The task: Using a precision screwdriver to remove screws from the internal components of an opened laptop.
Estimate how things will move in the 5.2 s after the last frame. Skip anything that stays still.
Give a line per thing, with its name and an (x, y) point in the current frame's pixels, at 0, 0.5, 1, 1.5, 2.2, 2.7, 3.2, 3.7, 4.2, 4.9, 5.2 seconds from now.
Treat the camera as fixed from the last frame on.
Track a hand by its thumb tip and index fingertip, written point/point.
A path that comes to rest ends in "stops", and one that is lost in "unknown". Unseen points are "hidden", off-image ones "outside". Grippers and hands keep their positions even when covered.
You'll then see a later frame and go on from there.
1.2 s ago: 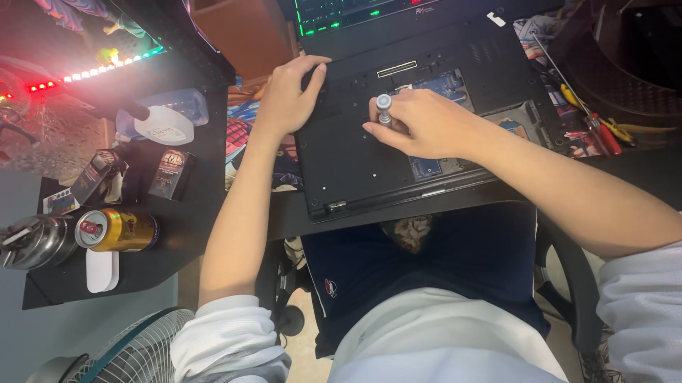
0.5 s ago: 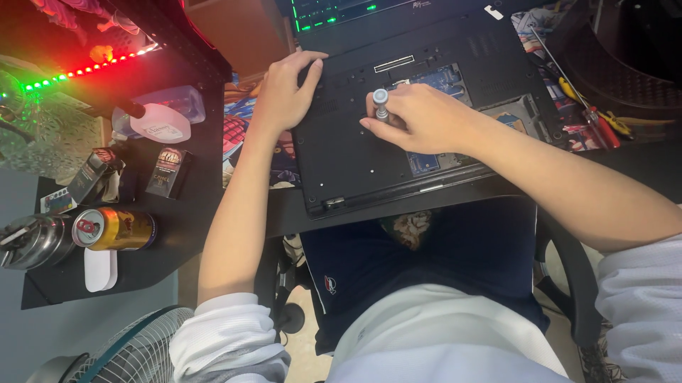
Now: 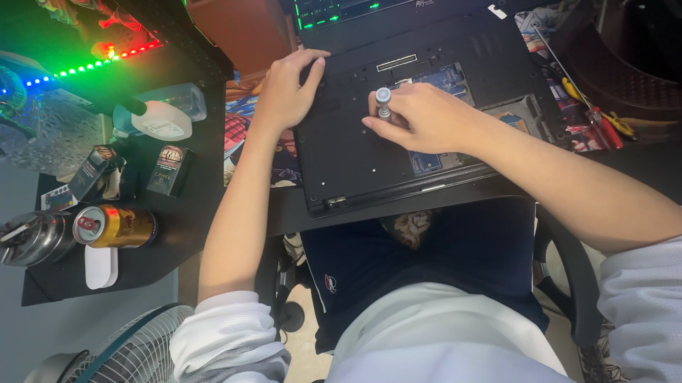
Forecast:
left hand: (320, 61)/(329, 58) (321, 61)/(329, 57) (321, 61)/(329, 57) (321, 60)/(330, 57) (320, 61)/(329, 57) (320, 60)/(329, 57) (320, 61)/(329, 57) (321, 61)/(329, 56) (351, 59)/(359, 65) (382, 289)/(390, 289) (376, 309)/(386, 312)

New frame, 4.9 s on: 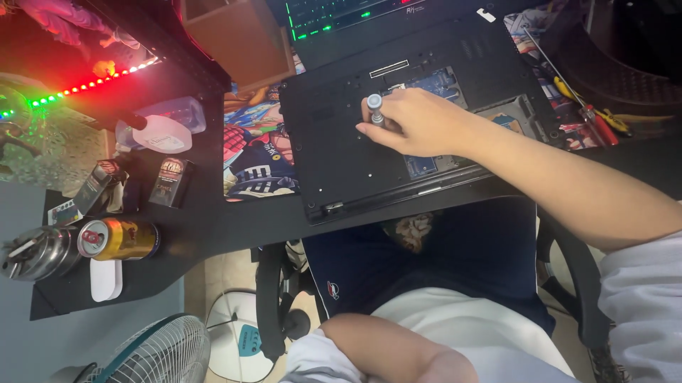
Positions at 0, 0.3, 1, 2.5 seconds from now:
left hand: (385, 296)/(393, 296) (381, 317)/(390, 320) (309, 86)/(312, 102) (310, 66)/(294, 95)

